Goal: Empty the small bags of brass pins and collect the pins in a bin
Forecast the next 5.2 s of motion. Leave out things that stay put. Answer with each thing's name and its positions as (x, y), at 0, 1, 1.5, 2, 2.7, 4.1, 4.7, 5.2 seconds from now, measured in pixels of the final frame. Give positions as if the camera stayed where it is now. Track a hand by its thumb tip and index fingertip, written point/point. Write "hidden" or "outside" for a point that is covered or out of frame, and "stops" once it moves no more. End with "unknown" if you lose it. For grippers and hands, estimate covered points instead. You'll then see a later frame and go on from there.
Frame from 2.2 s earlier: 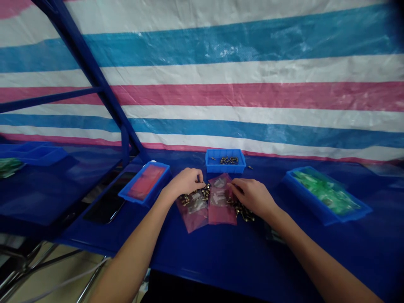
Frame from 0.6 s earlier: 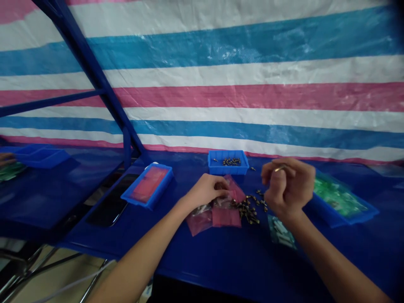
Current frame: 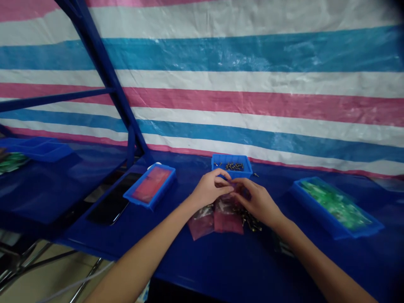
pink plastic bag: (229, 192) (228, 193) (228, 193) (228, 193) (228, 193) (237, 184) (231, 178) (242, 184)
left hand: (234, 189)/(232, 181) (210, 170)/(207, 175) (218, 192)/(216, 191) (218, 187)/(214, 187) (219, 183)/(215, 184) (245, 199)/(246, 185) (236, 181)/(237, 186) (239, 193)/(239, 195)
right hand: (234, 194)/(230, 184) (242, 182)/(242, 183) (241, 189)/(244, 195) (245, 186)/(249, 193) (242, 189)/(241, 193) (246, 186)/(246, 184) (238, 189)/(238, 193) (246, 184)/(242, 184)

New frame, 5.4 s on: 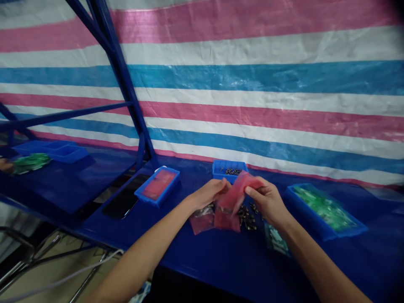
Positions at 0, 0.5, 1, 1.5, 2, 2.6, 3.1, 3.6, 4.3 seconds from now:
pink plastic bag: (238, 192) (242, 196) (147, 178) (156, 185) (162, 183) stops
left hand: (227, 180)/(236, 193) (240, 197)/(241, 192) (147, 176)/(143, 176) (152, 183)/(153, 173) (169, 181)/(169, 183) (211, 153)/(211, 156) (227, 179)/(226, 181) (240, 194)/(236, 188) (230, 186)/(231, 178)
right hand: (245, 189)/(243, 186) (248, 183)/(242, 180) (244, 183)/(241, 185) (246, 182)/(243, 183) (240, 187)/(237, 189) (239, 204)/(240, 203) (242, 211)/(241, 213) (241, 186)/(239, 189) (246, 182)/(243, 181)

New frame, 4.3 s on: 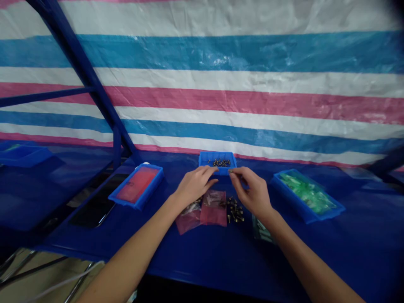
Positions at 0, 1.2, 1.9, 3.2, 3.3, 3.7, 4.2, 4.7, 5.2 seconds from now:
left hand: (216, 181)/(217, 172) (208, 175)/(202, 179) (214, 180)/(211, 179) (208, 170)/(210, 163) (210, 173)/(212, 165) (225, 187)/(220, 184) (223, 183)/(224, 182) (202, 167)/(204, 164) (220, 182)/(222, 179)
right hand: (232, 176)/(229, 174) (237, 192)/(239, 195) (234, 188)/(233, 186) (246, 191)/(255, 196) (245, 194)/(257, 200) (241, 179)/(244, 188) (230, 184)/(229, 188) (246, 175)/(246, 178) (243, 189)/(242, 192)

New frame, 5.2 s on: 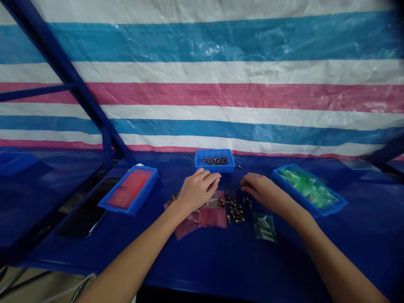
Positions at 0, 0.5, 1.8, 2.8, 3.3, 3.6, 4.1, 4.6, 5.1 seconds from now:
pink plastic bag: (213, 210) (213, 210) (213, 210) (212, 203) (220, 187) (228, 186) (227, 183) (225, 174) (217, 181)
left hand: (218, 181)/(221, 177) (227, 191)/(228, 189) (217, 208)/(215, 191) (215, 188)/(220, 179) (213, 167)/(213, 160) (224, 180)/(222, 184) (229, 193)/(224, 183) (224, 181)/(225, 181) (214, 173)/(217, 179)
right hand: (243, 187)/(241, 189) (229, 187)/(226, 177) (229, 191)/(223, 192) (228, 189)/(226, 188) (227, 185)/(228, 191) (237, 175)/(231, 177) (241, 173)/(238, 180) (234, 179)/(231, 180) (226, 189)/(225, 189)

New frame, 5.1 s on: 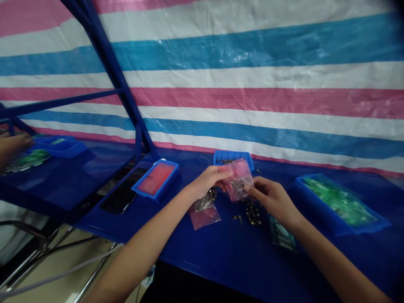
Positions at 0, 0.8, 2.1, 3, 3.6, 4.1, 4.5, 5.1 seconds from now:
pink plastic bag: (237, 179) hidden (159, 178) (159, 178) (159, 178) (159, 178) hidden hidden
pink plastic bag: (204, 213) (204, 213) (204, 213) (232, 195) (264, 167) (146, 154) (156, 176) (164, 177)
right hand: (245, 189)/(242, 188) (249, 186)/(246, 192) (254, 184)/(252, 194) (254, 182)/(249, 190) (259, 177)/(252, 180) (258, 177)/(251, 181) (258, 179)/(252, 182) (260, 178)/(254, 183)

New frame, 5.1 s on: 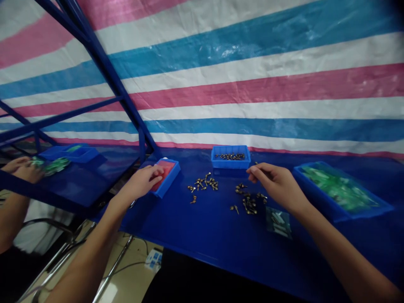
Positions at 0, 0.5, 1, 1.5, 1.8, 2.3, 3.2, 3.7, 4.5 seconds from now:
small clear greenish bag: (278, 222) (278, 222) (278, 222) (278, 222) (278, 222) (278, 222) (279, 221) (241, 185) (246, 181)
pile of brass pins: (203, 184) (203, 184) (228, 190) (244, 195) (250, 193) (260, 191) hidden hidden (228, 187)
pile of brass pins: (249, 201) (249, 201) (249, 201) (252, 198) (258, 195) (267, 191) hidden hidden (231, 182)
left hand: (161, 176)/(163, 173) (206, 207)/(200, 174) (235, 215)/(230, 176) (261, 211)/(249, 169) (266, 213)/(265, 174) (279, 211)/(282, 186) (280, 223)/(290, 212) (239, 186)/(243, 175) (235, 192)/(240, 176)
right hand: (252, 170)/(248, 175) (258, 195)/(255, 180) (260, 170)/(257, 160) (260, 165)/(251, 163) (272, 160)/(260, 161) (281, 154)/(272, 156) (272, 157)/(265, 163) (245, 181)/(246, 177) (247, 177)/(248, 177)

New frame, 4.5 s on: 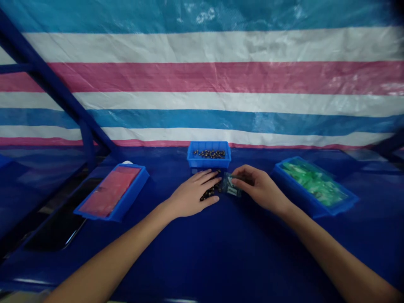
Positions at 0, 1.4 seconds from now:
left hand: (220, 199)/(223, 179) (218, 201)/(229, 188)
right hand: (233, 181)/(234, 180) (225, 188)/(218, 181)

